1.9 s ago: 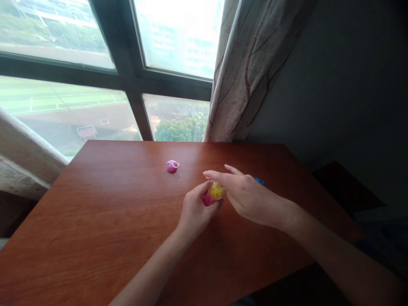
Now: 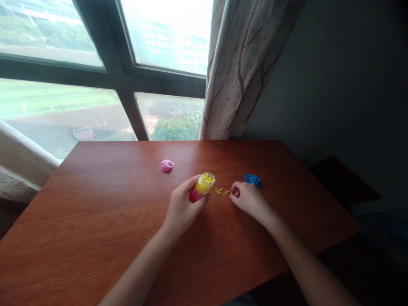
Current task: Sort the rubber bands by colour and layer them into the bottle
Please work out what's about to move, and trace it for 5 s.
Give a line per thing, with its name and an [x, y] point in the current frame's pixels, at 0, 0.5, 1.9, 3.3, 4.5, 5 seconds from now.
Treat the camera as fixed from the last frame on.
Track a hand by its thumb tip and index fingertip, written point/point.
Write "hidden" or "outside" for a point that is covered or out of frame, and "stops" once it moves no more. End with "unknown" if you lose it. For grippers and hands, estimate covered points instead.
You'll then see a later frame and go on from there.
small clear bottle: [201, 187] [202, 186] [206, 192] [207, 191] [210, 194] [213, 197]
loose yellow rubber bands: [224, 193] [221, 192] [216, 183] [207, 185] hidden hidden
left hand: [209, 194]/[207, 178] [208, 194]/[207, 178] [211, 197]/[212, 183] [215, 198]/[215, 183] [214, 201]/[215, 185] [211, 202]/[219, 189]
right hand: [233, 194]/[232, 194] [230, 192]/[225, 194] [222, 182]/[221, 182] [222, 180]/[215, 182] [237, 205]/[214, 192] [241, 218]/[226, 212]

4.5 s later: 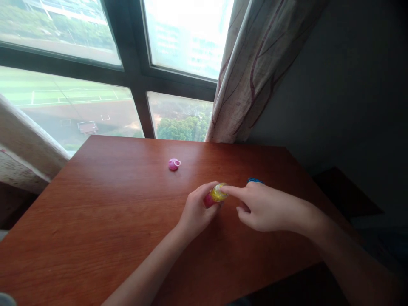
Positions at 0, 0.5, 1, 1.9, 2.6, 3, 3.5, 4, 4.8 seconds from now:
small clear bottle: [215, 195] [218, 198] [217, 199] [222, 196] [222, 197] [225, 196] [238, 201] [234, 202] [229, 198]
bunch of blue rubber bands: [254, 181] [254, 181] [254, 181] [254, 181] [257, 183] [263, 180] [269, 180] [260, 185] [257, 187]
left hand: [219, 202]/[221, 186] [216, 203]/[225, 190] [217, 203]/[225, 190] [229, 207]/[227, 190] [229, 207]/[226, 190] [231, 207]/[230, 190] [234, 210]/[242, 195] [225, 210]/[234, 196] [224, 205]/[229, 195]
right hand: [243, 208]/[220, 193] [246, 220]/[230, 213] [250, 221]/[232, 217] [267, 182]/[266, 179] [249, 180]/[250, 182] [252, 176]/[256, 182] [263, 167]/[263, 174] [257, 168]/[257, 172] [264, 163]/[259, 176]

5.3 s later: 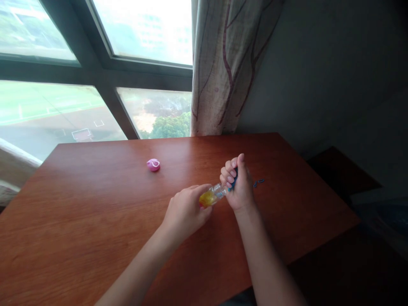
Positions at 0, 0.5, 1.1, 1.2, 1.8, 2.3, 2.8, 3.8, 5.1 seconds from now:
bunch of blue rubber bands: [233, 180] [229, 182] [228, 185] [228, 184] [222, 185] [220, 185] [221, 185] [217, 185] [218, 187]
right hand: [241, 154]/[235, 169] [237, 155]/[231, 170] [236, 156]/[232, 171] [236, 156]/[231, 172] [234, 160]/[227, 173] [229, 162]/[221, 173] [223, 170]/[222, 165] [212, 175]/[216, 175] [220, 176]/[219, 164]

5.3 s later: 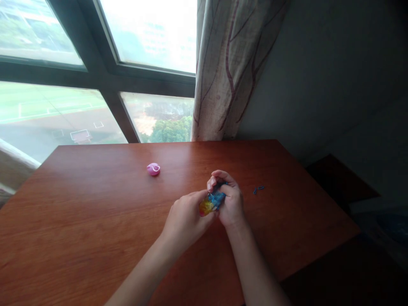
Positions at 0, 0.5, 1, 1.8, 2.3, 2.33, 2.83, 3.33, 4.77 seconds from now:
small clear bottle: [210, 205] [209, 204] [210, 205] [209, 204] [208, 205] [208, 205] [209, 202] [210, 203] [197, 185]
bunch of blue rubber bands: [217, 198] [221, 192] [217, 198] [217, 196] [218, 196] [218, 196] [215, 193] [215, 197] [198, 177]
left hand: [212, 212]/[215, 202] [212, 211]/[215, 202] [213, 212]/[216, 202] [213, 212]/[216, 203] [214, 214]/[215, 206] [214, 214]/[215, 206] [216, 211]/[217, 201] [215, 213]/[214, 207] [211, 196]/[204, 184]
right hand: [218, 191]/[216, 176] [231, 180]/[220, 171] [218, 192]/[219, 179] [220, 191]/[222, 176] [225, 186]/[221, 180] [226, 183]/[221, 180] [219, 180]/[216, 172] [217, 192]/[213, 177] [219, 187]/[219, 186]

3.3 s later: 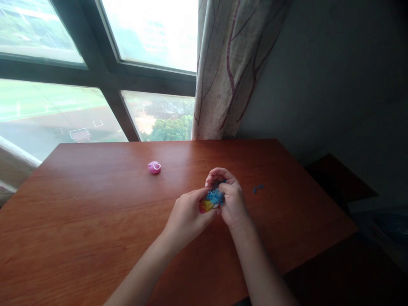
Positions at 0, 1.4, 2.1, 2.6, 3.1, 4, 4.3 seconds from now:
small clear bottle: [210, 201] [198, 183] [190, 184] [199, 189] [203, 192] [204, 194] [204, 195]
bunch of blue rubber bands: [215, 196] [199, 176] [192, 177] [201, 183] [206, 186] [208, 188] [208, 190]
left hand: [215, 211]/[215, 205] [212, 194]/[205, 182] [203, 194]/[198, 183] [210, 199]/[207, 184] [211, 203]/[210, 186] [211, 205]/[211, 187] [213, 206]/[213, 188]
right hand: [217, 190]/[214, 175] [219, 186]/[219, 184] [203, 216]/[203, 215] [266, 187]/[265, 193] [262, 187]/[260, 188] [251, 190]/[252, 194] [238, 190]/[240, 193]

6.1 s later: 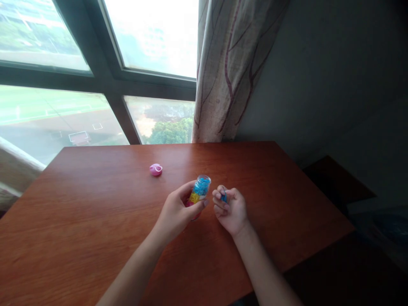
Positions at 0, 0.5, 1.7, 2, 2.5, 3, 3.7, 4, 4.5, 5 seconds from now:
small clear bottle: [199, 191] [200, 194] [209, 207] [209, 205] [209, 205] [209, 204] [204, 199] stops
bunch of blue rubber bands: [202, 186] [204, 188] [218, 199] [218, 198] [216, 198] [215, 198] [210, 193] stops
left hand: [209, 201]/[208, 186] [210, 204]/[210, 187] [211, 216]/[218, 204] [214, 217]/[219, 205] [215, 213]/[219, 197] [218, 212]/[220, 196] [213, 206]/[213, 188] stops
right hand: [226, 192]/[226, 196] [223, 189]/[223, 189] [231, 172]/[223, 167] [230, 173]/[226, 160] [220, 182]/[215, 167] [220, 186]/[218, 172] [215, 182]/[219, 183] [215, 184]/[214, 189] [225, 192]/[214, 197] [221, 194]/[213, 201]

